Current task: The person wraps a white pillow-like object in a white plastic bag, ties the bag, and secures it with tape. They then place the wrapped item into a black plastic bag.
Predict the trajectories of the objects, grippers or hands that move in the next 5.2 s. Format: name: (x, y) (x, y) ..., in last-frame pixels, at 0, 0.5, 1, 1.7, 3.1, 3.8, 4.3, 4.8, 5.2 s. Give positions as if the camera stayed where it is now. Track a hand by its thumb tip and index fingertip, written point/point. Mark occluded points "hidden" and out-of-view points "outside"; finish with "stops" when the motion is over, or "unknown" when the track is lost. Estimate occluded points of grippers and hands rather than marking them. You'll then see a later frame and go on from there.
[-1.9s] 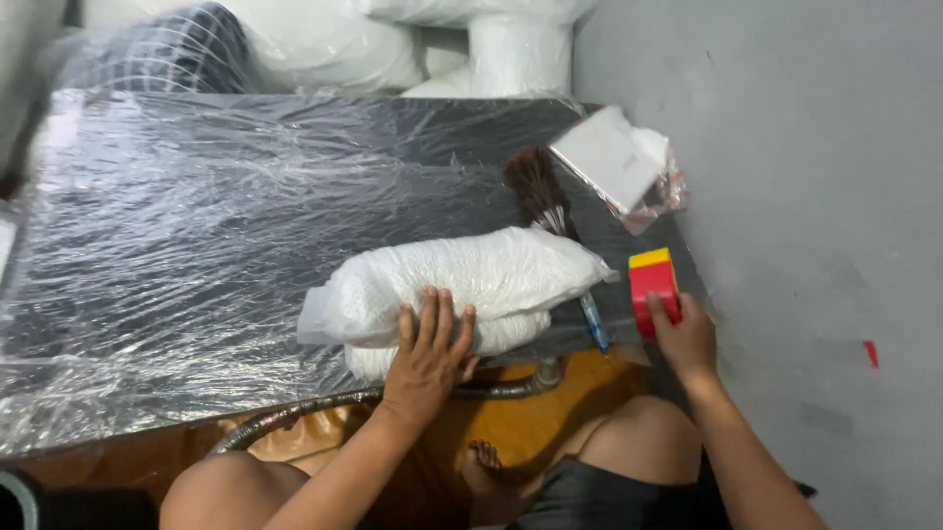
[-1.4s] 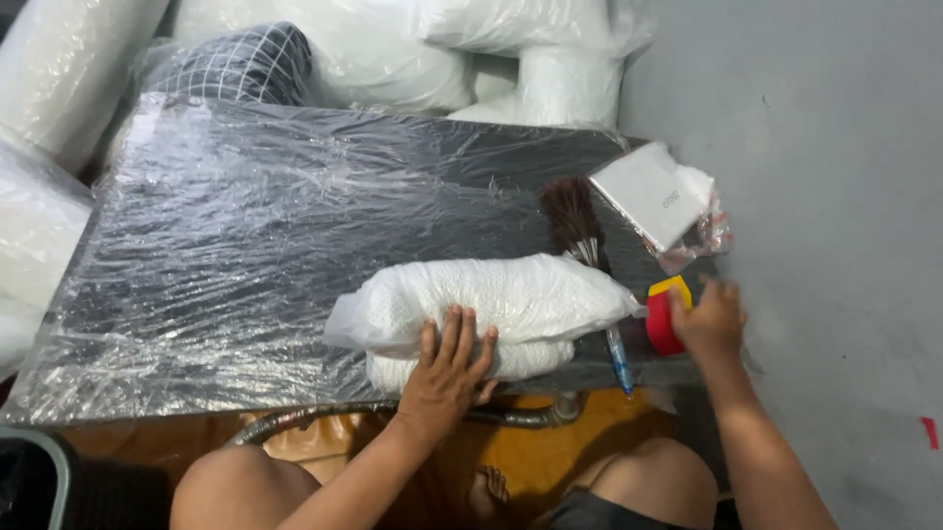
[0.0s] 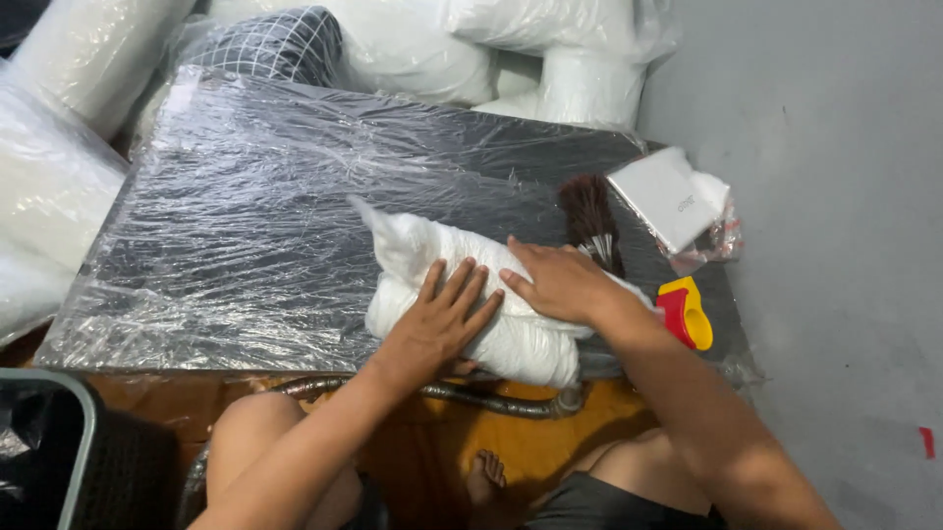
white plastic-wrapped rolled pillow: (483, 302) (465, 300) (466, 304) (451, 328) (431, 317) hidden hidden (425, 335) (425, 335)
left hand: (471, 373)/(500, 297) (474, 365)/(496, 290) (458, 368)/(369, 342) (431, 336)/(357, 321) (387, 304)/(353, 295) unknown
right hand: (504, 272)/(507, 244) (498, 284)/(502, 251) (483, 326)/(509, 238) (473, 324)/(474, 283) (553, 381)/(574, 410) (671, 474)/(670, 481) outside outside outside

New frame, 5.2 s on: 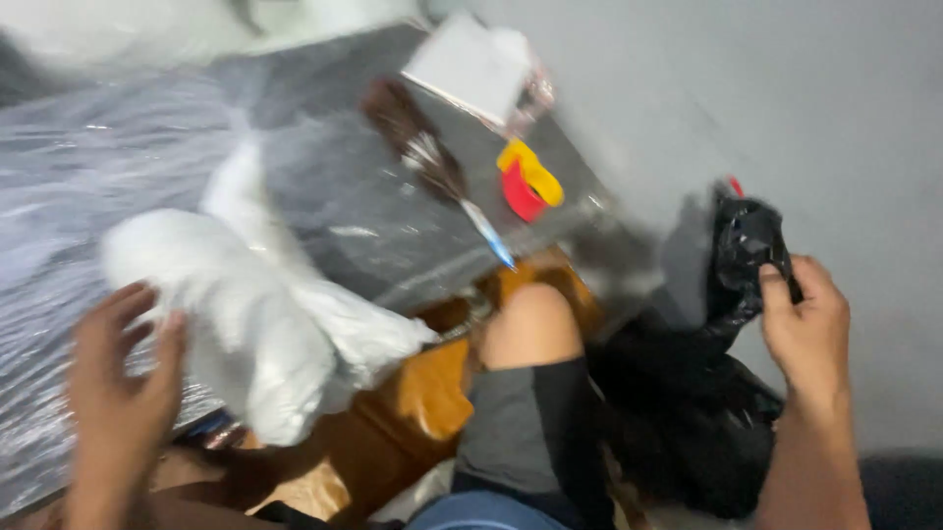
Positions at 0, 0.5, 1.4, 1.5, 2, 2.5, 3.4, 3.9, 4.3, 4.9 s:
white plastic-wrapped rolled pillow: (250, 309) (250, 309) (250, 309) (250, 309) (250, 309) (250, 309) (250, 309) (296, 290) (300, 306) (307, 336)
black plastic bag: (737, 280) outside (31, 192) (25, 194) outside outside outside outside outside outside
left hand: (177, 320)/(156, 295) (123, 226)/outside (23, 223)/(16, 214) (7, 222)/outside outside (76, 188)/(31, 158) outside (53, 202)/(27, 207) (38, 199)/(17, 201) (150, 266)/(147, 255)
right hand: (771, 273)/(766, 270) (279, 197)/(226, 214) (278, 137)/(331, 87) (293, 145)/(294, 146) (332, 96)/(299, 140) (173, 193)/(175, 172) (244, 321)/(283, 211) (322, 262)/(332, 234) unknown

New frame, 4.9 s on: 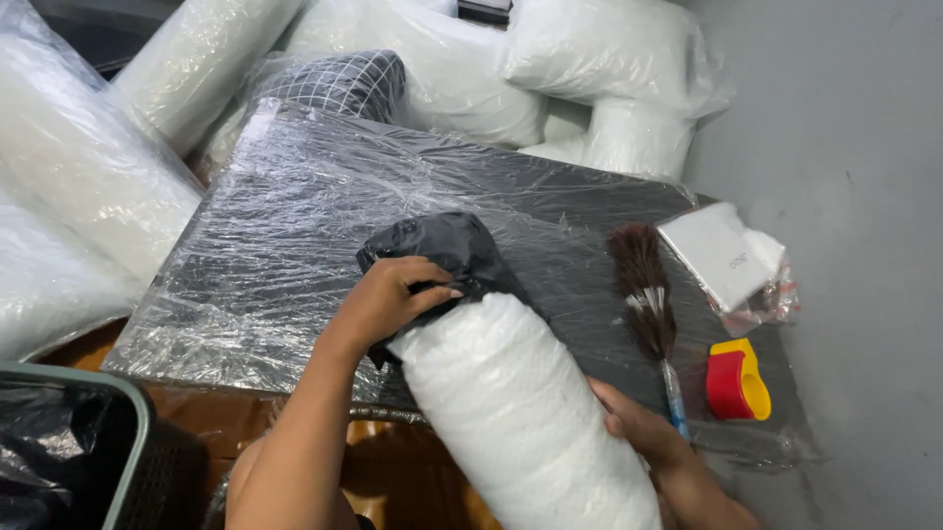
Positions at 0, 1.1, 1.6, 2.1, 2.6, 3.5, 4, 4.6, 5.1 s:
white plastic-wrapped rolled pillow: (523, 420) (530, 360) (517, 338) (537, 332) (536, 317) (553, 292) (559, 313) (564, 323) (578, 311)
black plastic bag: (442, 262) (540, 180) (574, 158) (562, 176) (543, 217) (545, 234) (545, 262) (551, 256) (556, 249)
left hand: (456, 297)/(455, 286) (473, 285)/(440, 256) (482, 284)/(454, 213) (498, 312)/(455, 238) (506, 345)/(462, 273) (523, 278)/(480, 269) (532, 372)/(474, 293) (540, 318)/(506, 286) (552, 343)/(527, 279)
right hand: (607, 417)/(549, 386) (565, 399)/(596, 325) (532, 374)/(576, 319) (569, 311)/(611, 250) (557, 347)/(580, 311) (584, 305)/(586, 297) (558, 391)/(595, 311) (563, 340)/(590, 325) (589, 327)/(606, 322)

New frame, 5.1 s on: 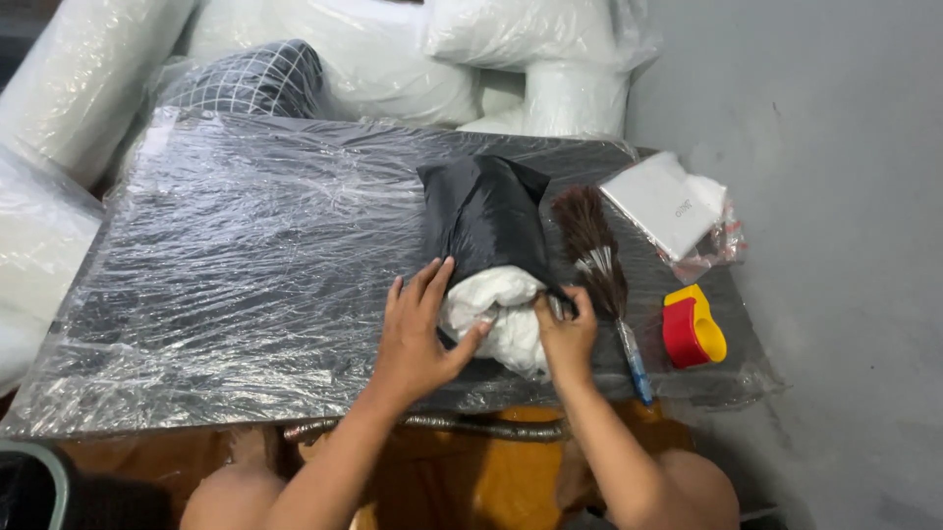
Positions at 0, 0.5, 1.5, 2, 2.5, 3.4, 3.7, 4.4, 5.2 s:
white plastic-wrapped rolled pillow: (489, 287) (491, 270) (497, 284) (487, 286) (483, 282) (458, 288) (467, 303) (464, 309) (452, 312)
black plastic bag: (483, 224) (485, 208) (487, 237) (478, 245) (473, 242) (442, 230) (462, 230) (456, 243) (446, 251)
left hand: (486, 323)/(451, 260) (450, 290)/(438, 243) (489, 323)/(468, 291) (474, 315)/(442, 329) (471, 291)/(417, 290) (413, 309)/(422, 317) (433, 323)/(458, 319) (451, 336)/(427, 288) (432, 331)/(433, 322)
right hand: (535, 298)/(552, 291) (529, 355)/(563, 289) (538, 352)/(566, 292) (538, 332)/(547, 347) (532, 272)/(547, 286) (484, 321)/(517, 273) (472, 331)/(481, 286) (508, 325)/(504, 313) (502, 334)/(481, 320)

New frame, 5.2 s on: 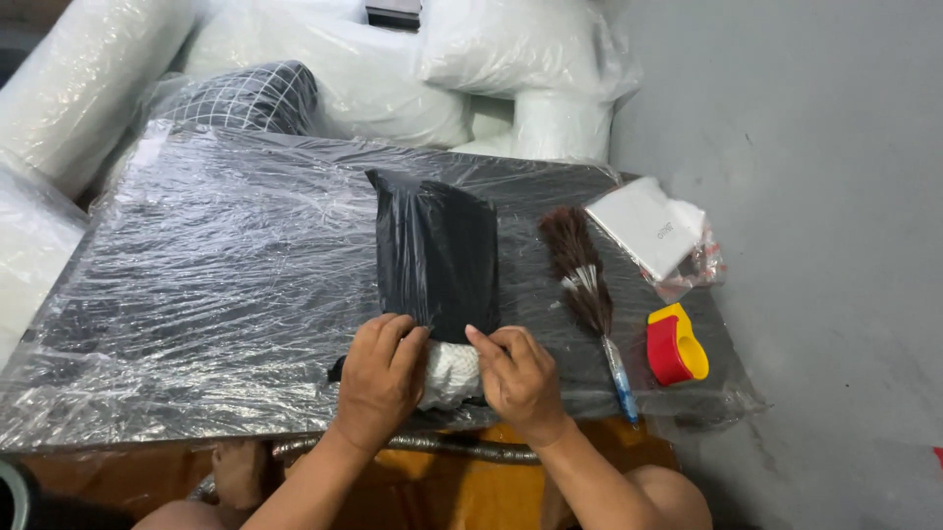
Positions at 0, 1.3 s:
left hand: (421, 339)/(422, 329) (391, 295)/(378, 308)
right hand: (489, 344)/(470, 329) (470, 304)/(499, 318)

